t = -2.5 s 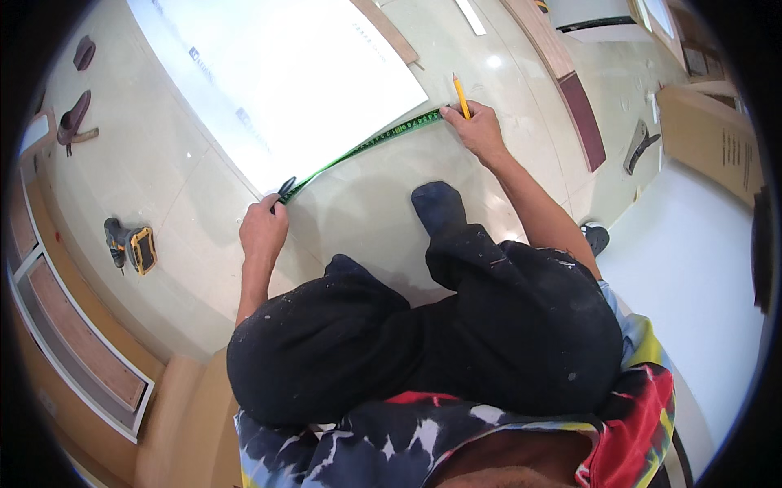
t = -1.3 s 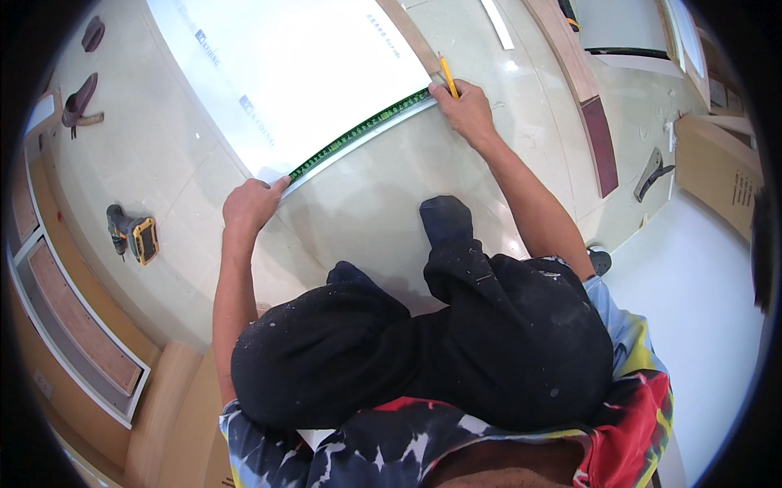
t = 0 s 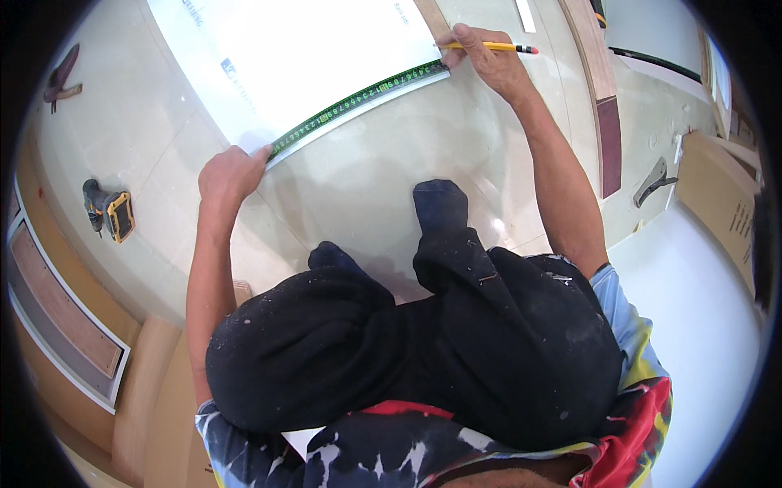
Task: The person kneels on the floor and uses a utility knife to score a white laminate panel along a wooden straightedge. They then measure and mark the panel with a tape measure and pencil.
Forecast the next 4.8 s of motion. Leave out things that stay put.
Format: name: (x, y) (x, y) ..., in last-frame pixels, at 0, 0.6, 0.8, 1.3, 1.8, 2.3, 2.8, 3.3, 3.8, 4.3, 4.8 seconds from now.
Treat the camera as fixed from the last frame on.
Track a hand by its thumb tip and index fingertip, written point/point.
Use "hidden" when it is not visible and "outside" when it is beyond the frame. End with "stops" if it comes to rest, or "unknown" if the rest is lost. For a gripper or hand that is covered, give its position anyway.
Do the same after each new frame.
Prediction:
green tape measure: (348, 104) (351, 100) (350, 100) (348, 101) (347, 102) (349, 101) (350, 101) (351, 102) (359, 101) (123, 16) outside
yellow pencil: (489, 46) (477, 44) (474, 47) (470, 48) (469, 47) (470, 45) (467, 46) (492, 48) (504, 89) (484, 89) (605, 133)
right hand: (449, 34)/(439, 44) (438, 55)/(440, 52) (439, 59)/(440, 56) (437, 61)/(439, 57) (433, 59)/(439, 56) (434, 58)/(439, 56) (433, 57)/(438, 56) (463, 38)/(459, 30) (483, 77)/(503, 52) (472, 86)/(486, 56) (590, 110)/(591, 114)

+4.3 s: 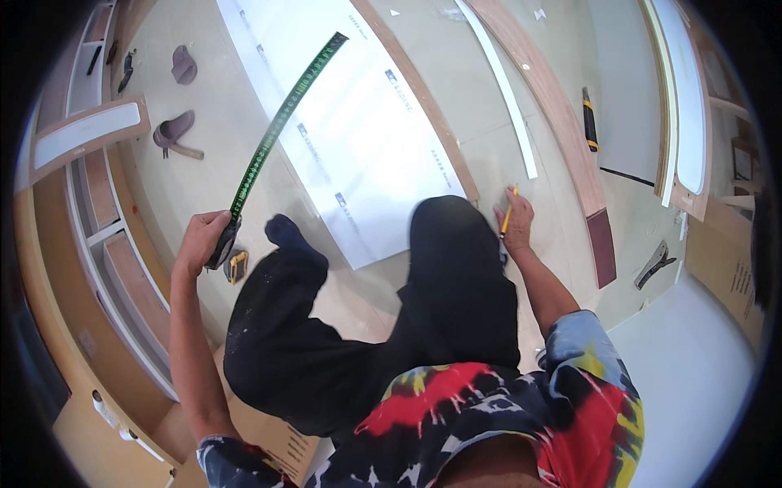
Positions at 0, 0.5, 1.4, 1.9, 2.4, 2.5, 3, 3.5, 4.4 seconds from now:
green tape measure: (266, 146) (272, 71) (235, 27) (270, 17) (280, 20) (274, 18) (273, 15) (277, 12) (268, 12)
yellow pencil: (507, 216) (586, 246) (431, 32) outside outside outside (444, 1) outside (310, 34)
left hand: (231, 211)/(233, 227) (243, 113)/(247, 122) (202, 75)/(208, 82) (226, 49)/(228, 59) (237, 40)/(233, 51) (235, 38)/(233, 47) (230, 36)/(225, 47) (235, 30)/(231, 40) (232, 34)/(227, 46)
right hand: (500, 212)/(508, 191) (576, 230)/(580, 231) (470, 138)/(476, 151) outside outside outside outside/(429, 5) outside (300, 26)/(303, 25)

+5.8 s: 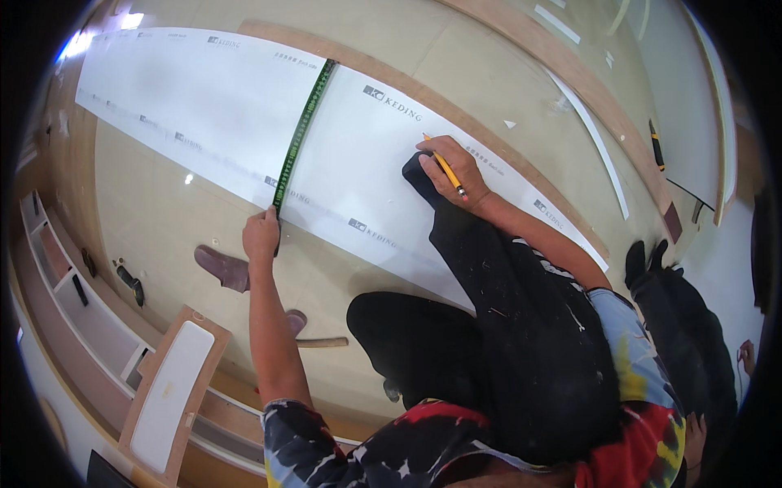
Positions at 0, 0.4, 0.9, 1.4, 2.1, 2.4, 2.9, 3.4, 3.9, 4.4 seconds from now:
green tape measure: (295, 146) (290, 143) (300, 136) (289, 147) (296, 143) (315, 145) stops
yellow pencil: (446, 168) (432, 122) (353, 34) (330, 45) (336, 40) (336, 31) (343, 23) stops
right hand: (426, 161)/(424, 148) (404, 114)/(397, 109) (320, 48)/(325, 46) (308, 73)/(317, 69) (320, 66)/(327, 65) (316, 59)/(327, 58) (324, 52)/(332, 52) (324, 60)/(332, 59) (326, 59)/(336, 59) (329, 54)/(337, 53)

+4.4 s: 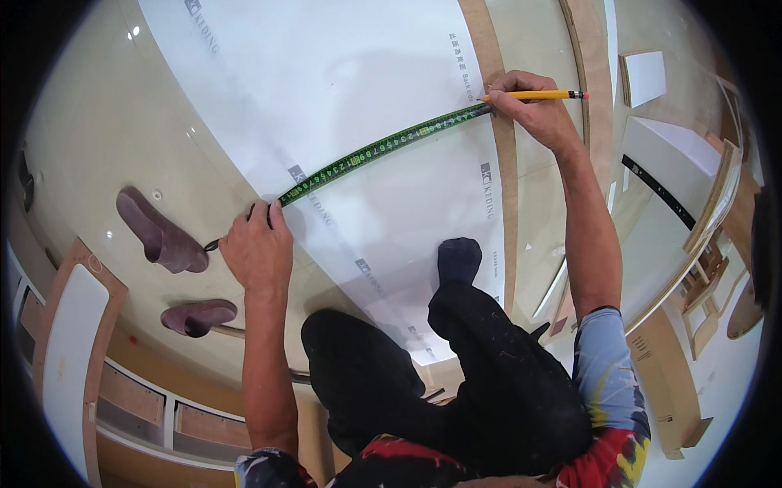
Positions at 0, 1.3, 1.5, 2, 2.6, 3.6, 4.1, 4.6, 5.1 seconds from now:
green tape measure: (373, 151) (370, 153) (372, 152) (367, 148) (364, 140) (239, 284) (255, 307) outside (148, 398)
yellow pencil: (534, 95) (525, 100) (527, 101) (525, 95) (619, 171) outside (360, 441) (431, 391) (299, 485)
left hand: (272, 206)/(263, 210) (270, 208)/(260, 210) (270, 207)/(260, 208) (270, 204)/(259, 206) (274, 207)/(266, 205) (288, 353)/(290, 340) (253, 423)/(250, 406) outside outside/(149, 482)
right hand: (491, 96)/(493, 99) (482, 103)/(485, 104) (482, 102)/(485, 103) (483, 100)/(484, 99) (612, 148)/(598, 139) (343, 481)/(340, 465) (390, 427)/(382, 421) (416, 407)/(413, 396) (266, 487)/(270, 469)

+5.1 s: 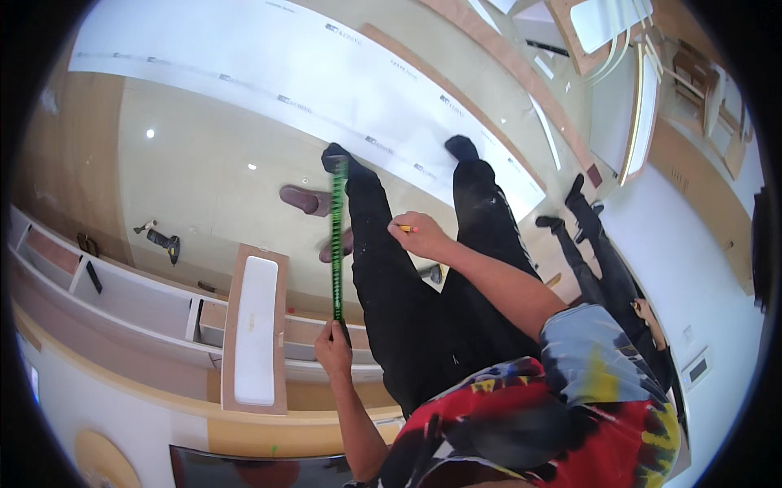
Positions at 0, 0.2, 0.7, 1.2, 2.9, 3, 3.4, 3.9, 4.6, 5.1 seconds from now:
green tape measure: (336, 250) (308, 245) (388, 219) (425, 155) (406, 136) (357, 156) (351, 162) (374, 159) (378, 156) (372, 167)
yellow pencil: (406, 228) (395, 236) (444, 233) (418, 241) (477, 179) (472, 117) (447, 69) (443, 73) (448, 74) (578, 215)
left hand: (335, 324)/(334, 321) (316, 314)/(315, 312) (357, 287)/(352, 286) (387, 197)/(383, 198) (412, 197)/(412, 198) (396, 198)/(400, 199) (393, 198)/(397, 197) (400, 194)/(400, 194) (401, 191)/(401, 191) (380, 248)/(379, 244)
right hand: (393, 226)/(395, 231) (383, 233)/(382, 238) (436, 231)/(436, 236) (421, 240)/(419, 240) (459, 190)/(460, 192) (449, 126)/(451, 128) (427, 74)/(427, 73) (424, 77)/(424, 75) (432, 68)/(431, 63) (559, 212)/(561, 212)

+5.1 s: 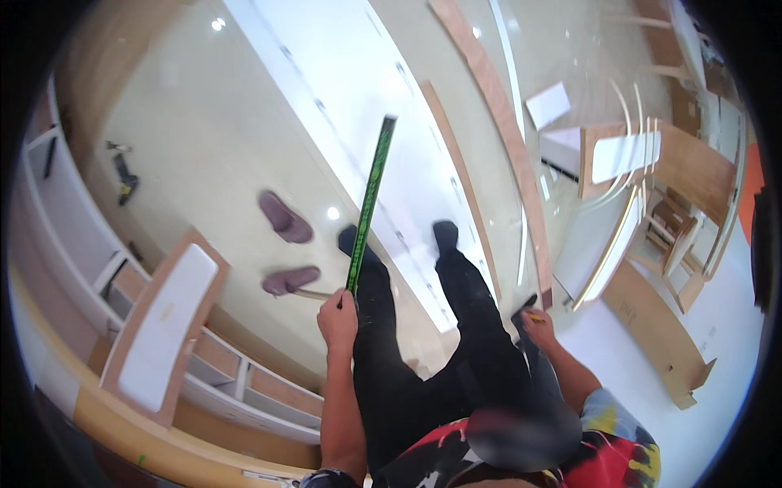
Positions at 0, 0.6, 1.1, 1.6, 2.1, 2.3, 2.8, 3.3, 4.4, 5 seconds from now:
green tape measure: (368, 207) (237, 140) outside outside outside stops
yellow pencil: (535, 318) (546, 238) (538, 99) outside outside outside outside outside outside outside
left hand: (343, 292)/(340, 288) (196, 243)/(202, 248) (193, 28)/(193, 45) (217, 16)/(215, 26) (219, 8)/(214, 20) (221, 6)/(215, 20) stops
right hand: (518, 313)/(519, 313) (516, 258)/(514, 269) (500, 76)/(494, 86) outside outside outside outside outside outside outside

